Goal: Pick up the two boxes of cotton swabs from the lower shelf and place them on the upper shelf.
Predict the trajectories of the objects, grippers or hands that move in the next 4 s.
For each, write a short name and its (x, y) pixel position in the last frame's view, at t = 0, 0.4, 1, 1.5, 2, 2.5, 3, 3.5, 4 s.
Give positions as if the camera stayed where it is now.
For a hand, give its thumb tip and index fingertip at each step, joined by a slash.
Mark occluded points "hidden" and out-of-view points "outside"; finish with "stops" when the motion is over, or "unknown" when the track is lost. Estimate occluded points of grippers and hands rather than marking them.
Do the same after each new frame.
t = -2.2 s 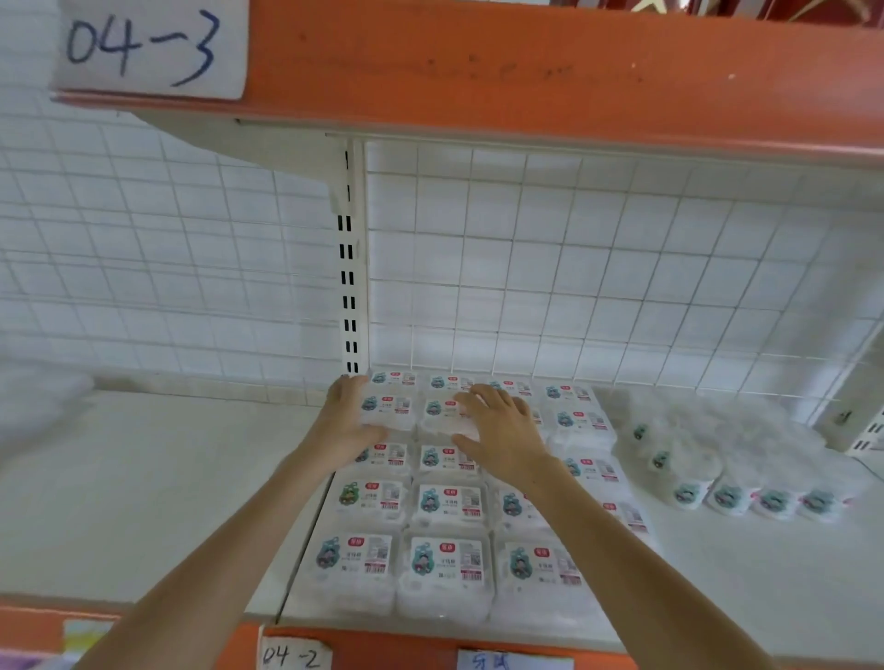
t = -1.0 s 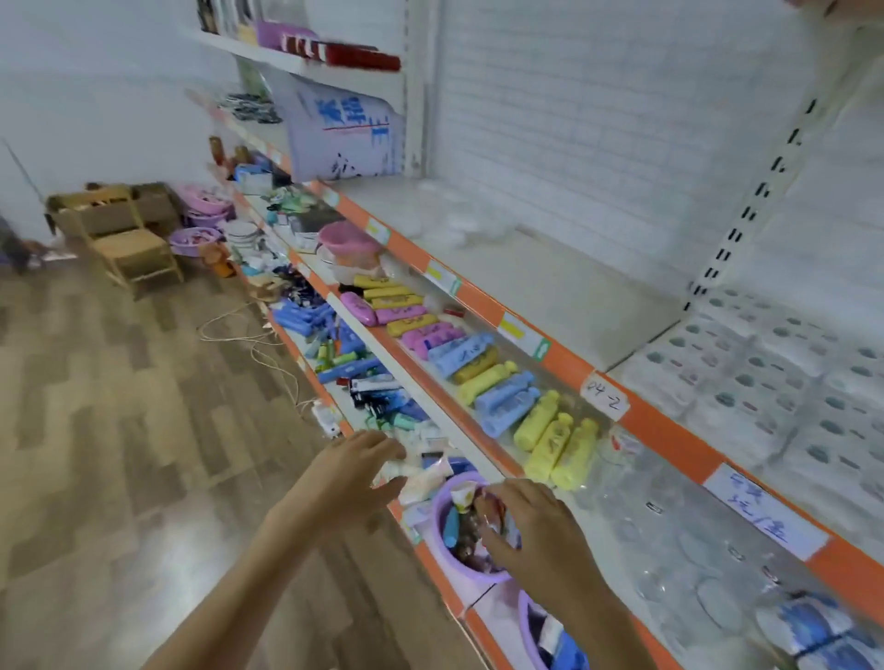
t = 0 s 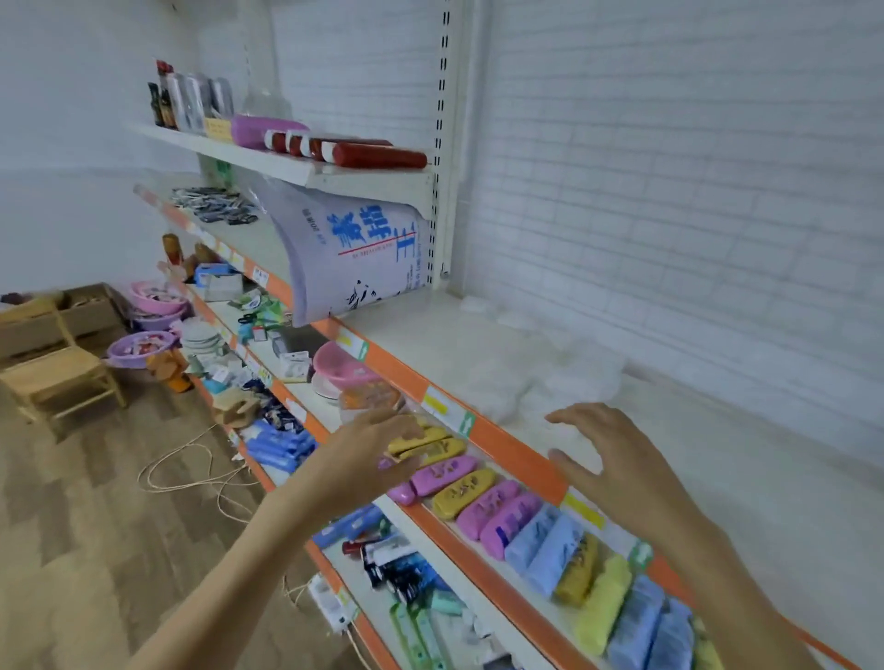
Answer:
clear cotton swab box: hidden hidden (520, 318) (501, 316) (484, 320) (485, 321) (526, 324) (699, 657) outside
clear cotton swab box: hidden hidden (553, 330) (532, 329) (527, 341) (525, 333) (607, 388) outside hidden
left hand: (422, 452)/(428, 427) (495, 318)/(496, 308) (514, 332)/(518, 324) (509, 305)/(512, 311) (481, 318)/(497, 323) (476, 334)/(495, 311) (512, 342)/(553, 315) outside/(768, 651) outside
right hand: (550, 453)/(546, 423) (569, 324)/(567, 308) (542, 343)/(559, 324) (539, 319)/(543, 319) (508, 345)/(538, 336) (517, 344)/(540, 319) (591, 412)/(630, 364) outside unknown

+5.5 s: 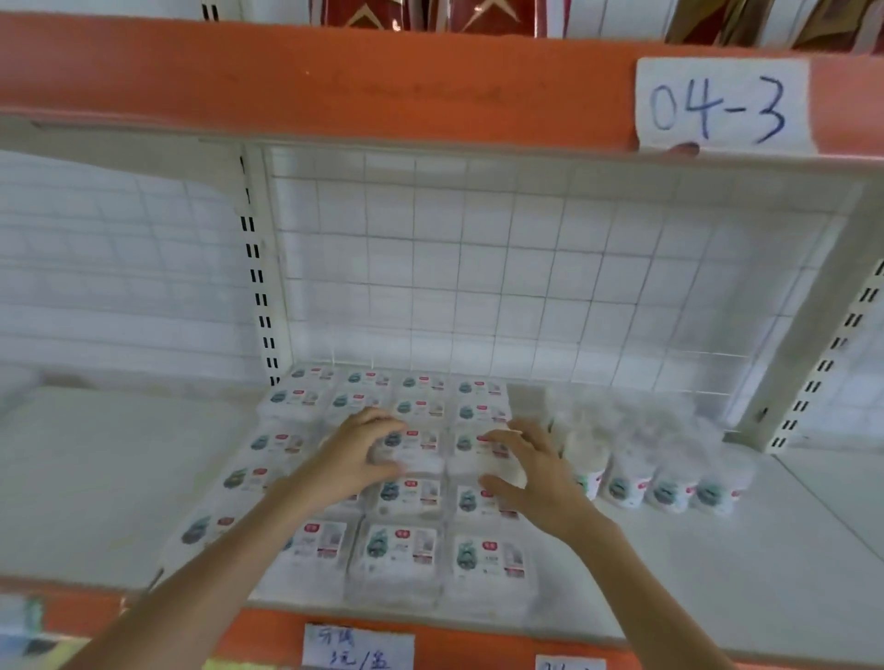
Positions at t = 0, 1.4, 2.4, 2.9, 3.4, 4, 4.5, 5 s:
clear cotton swab box: (483, 449) (478, 468) hidden hidden hidden hidden hidden hidden
left hand: (411, 466)/(413, 420) (352, 524)/(356, 501) outside outside outside outside outside outside
right hand: (481, 471)/(482, 431) (470, 553)/(468, 517) outside outside outside outside outside outside

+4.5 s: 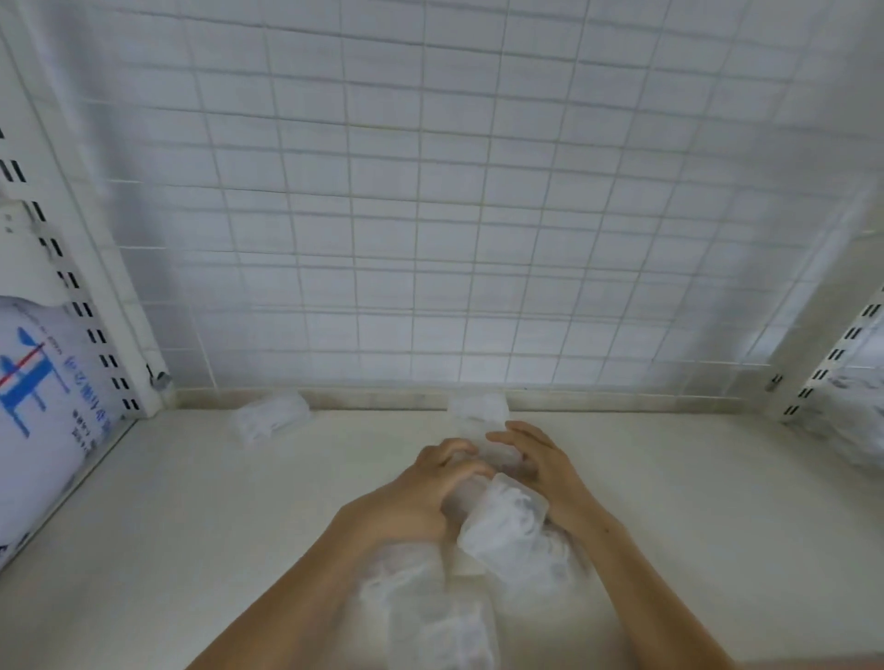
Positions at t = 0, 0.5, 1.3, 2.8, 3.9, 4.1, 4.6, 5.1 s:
clear cotton swab box: (467, 490) (422, 458) (429, 454) (566, 501) outside outside outside outside
clear cotton swab box: (497, 453) (510, 443) (515, 444) (753, 622) outside outside outside outside
left hand: (470, 526)/(500, 470) (440, 476)/(434, 438) (403, 437)/(416, 425) (532, 525)/(560, 454) outside outside outside outside
right hand: (496, 476)/(486, 440) (514, 454)/(511, 428) (524, 436)/(537, 421) (738, 669)/(786, 589) outside outside outside outside

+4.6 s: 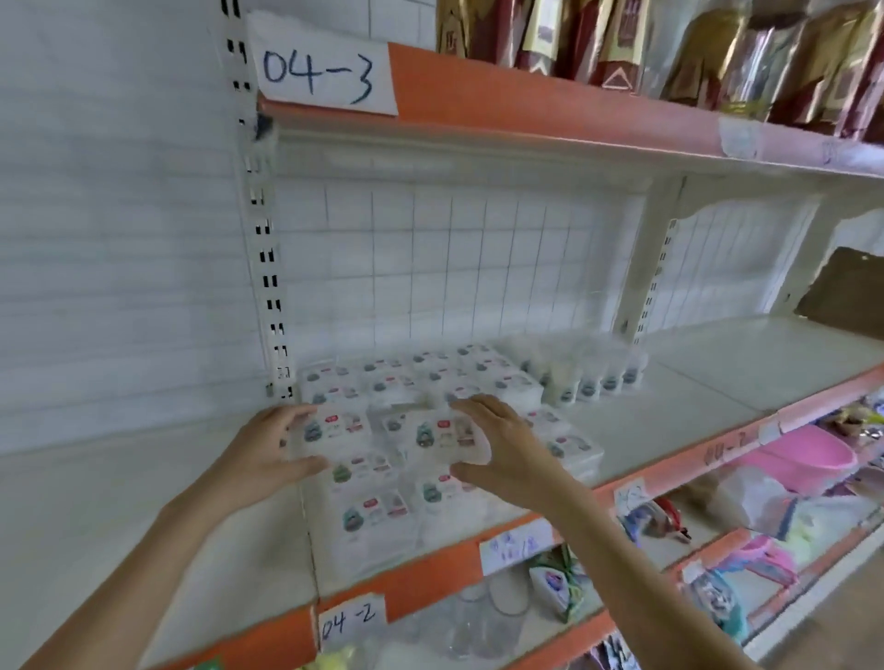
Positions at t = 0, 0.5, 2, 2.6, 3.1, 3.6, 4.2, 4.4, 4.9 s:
clear cotton swab box: (445, 437) (403, 407) stops
left hand: (331, 458)/(320, 402) (329, 448)/(307, 399) (380, 512)/(354, 476) outside unknown
right hand: (448, 463)/(448, 400) (411, 422)/(397, 375) (491, 497)/(468, 483) outside unknown

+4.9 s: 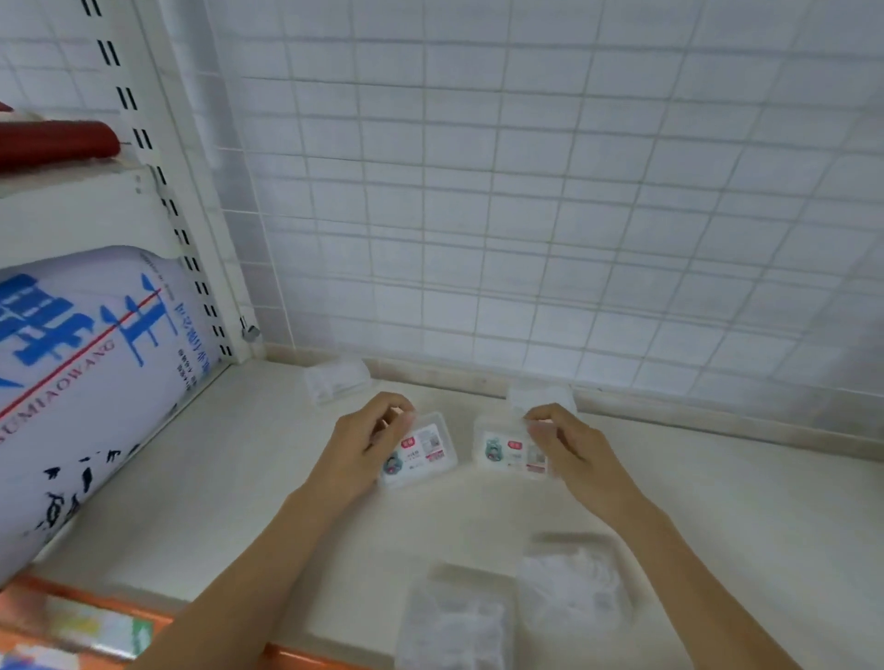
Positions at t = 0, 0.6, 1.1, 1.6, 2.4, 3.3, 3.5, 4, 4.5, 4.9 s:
clear cotton swab box: (417, 450) (434, 454) (439, 451) (683, 536) hidden outside outside outside outside outside
clear cotton swab box: (512, 449) (524, 456) (532, 459) outside hidden outside outside outside outside outside
left hand: (409, 411)/(413, 419) (440, 478)/(439, 423) (441, 484)/(442, 418) (688, 602)/(718, 489) unknown
right hand: (530, 423)/(521, 431) (511, 485)/(514, 421) (519, 487)/(525, 424) outside/(881, 618) unknown

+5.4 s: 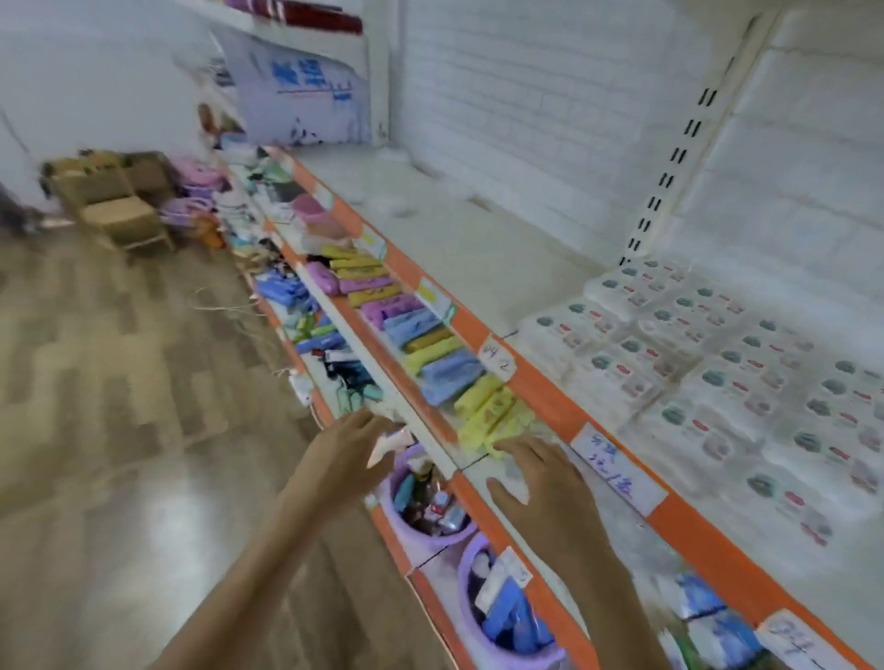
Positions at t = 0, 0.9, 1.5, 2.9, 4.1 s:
clear cotton swab box: (349, 198) (349, 198) (351, 201) (389, 175) (379, 211)
clear cotton swab box: (384, 208) (384, 208) (383, 206) (415, 203) (357, 258)
left hand: (387, 467)/(392, 440) (250, 280)/(260, 266) (346, 199)/(356, 181) (370, 165)/(398, 165) (354, 200)/(401, 206)
right hand: (489, 477)/(490, 446) (326, 266)/(332, 254) (368, 206)/(374, 187) (388, 193)/(416, 186) (340, 246)/(364, 229)

